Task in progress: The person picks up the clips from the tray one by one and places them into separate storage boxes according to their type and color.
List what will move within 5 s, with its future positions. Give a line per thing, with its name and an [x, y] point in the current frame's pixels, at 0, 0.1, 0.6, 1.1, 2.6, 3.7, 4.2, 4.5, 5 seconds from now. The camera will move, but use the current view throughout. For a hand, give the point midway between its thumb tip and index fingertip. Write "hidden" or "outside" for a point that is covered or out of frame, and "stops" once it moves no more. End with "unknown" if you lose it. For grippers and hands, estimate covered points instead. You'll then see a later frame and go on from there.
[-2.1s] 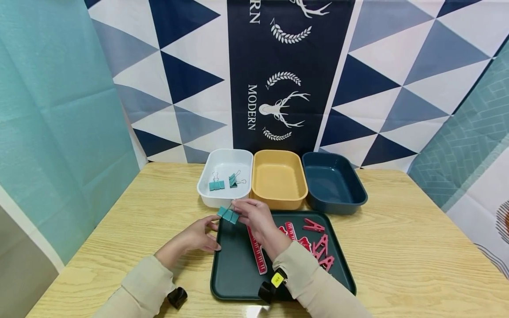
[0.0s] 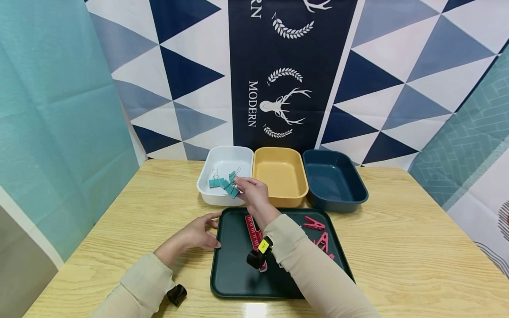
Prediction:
right hand: [244, 178] [243, 177] [245, 173] [251, 169] [260, 178] [260, 189] [258, 194] [257, 198] [254, 208]

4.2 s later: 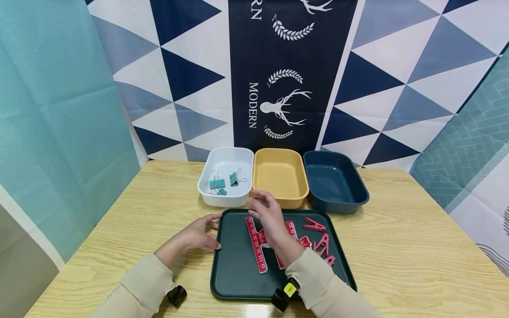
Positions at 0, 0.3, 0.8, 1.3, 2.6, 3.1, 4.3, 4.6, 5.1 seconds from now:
long red bag clip: [258, 244] [258, 244] [258, 244] [258, 244] [257, 245] [255, 237] [259, 214] [262, 209] [268, 201]
right hand: [258, 195] [257, 199] [254, 209] [255, 227] [260, 257] [260, 250] [265, 222] [267, 216] [272, 206]

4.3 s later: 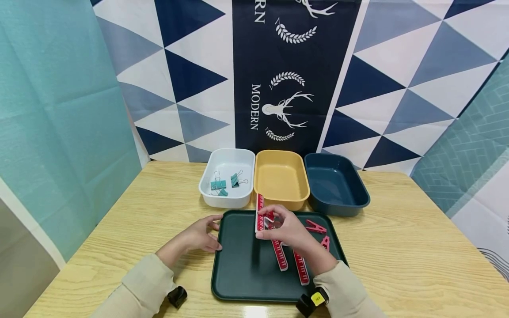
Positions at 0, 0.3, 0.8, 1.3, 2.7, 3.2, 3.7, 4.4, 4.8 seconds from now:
long red bag clip: [261, 215] [264, 210] [269, 203] [275, 195] [278, 182] [278, 178] [280, 174] stops
right hand: [266, 223] [268, 217] [273, 208] [276, 201] [278, 187] [276, 184] [277, 181] [281, 173] [286, 165]

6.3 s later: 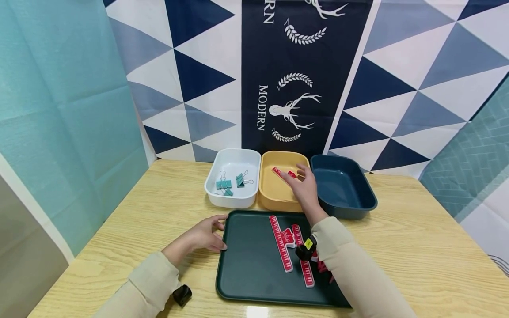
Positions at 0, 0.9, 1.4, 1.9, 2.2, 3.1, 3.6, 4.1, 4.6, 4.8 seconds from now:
long red bag clip: [282, 242] [282, 242] [282, 242] [282, 242] [282, 242] [282, 244] [278, 244] [277, 236] [277, 223] [278, 217]
right hand: [299, 168] [293, 181] [290, 193] [287, 210] [284, 221] [286, 257] [284, 258] [283, 247] [282, 235] [282, 229]

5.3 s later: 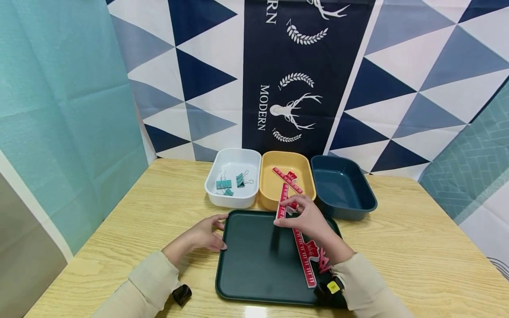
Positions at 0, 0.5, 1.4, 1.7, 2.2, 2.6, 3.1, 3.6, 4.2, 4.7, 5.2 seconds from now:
long red bag clip: [283, 203] [286, 193] [287, 183] [287, 180] [289, 177] [289, 174] [281, 185] stops
right hand: [286, 212] [287, 202] [287, 190] [286, 187] [287, 182] [287, 179] [290, 171] [300, 164] [302, 166] [302, 169] [298, 175]

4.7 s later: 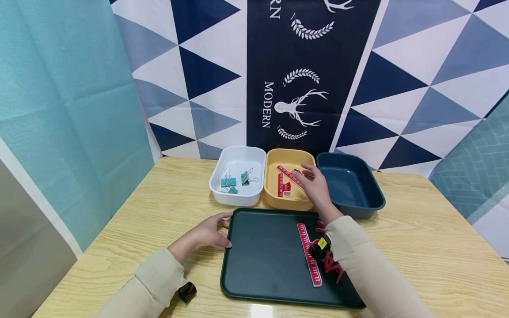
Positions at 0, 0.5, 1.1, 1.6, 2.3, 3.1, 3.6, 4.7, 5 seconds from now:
long red bag clip: [309, 254] [309, 254] [309, 254] [309, 254] [309, 254] [309, 254] [311, 255] [306, 247] [305, 240]
right hand: [307, 168] [303, 173] [303, 180] [302, 189] [305, 210] [310, 240] [313, 264] [308, 262] [309, 251]

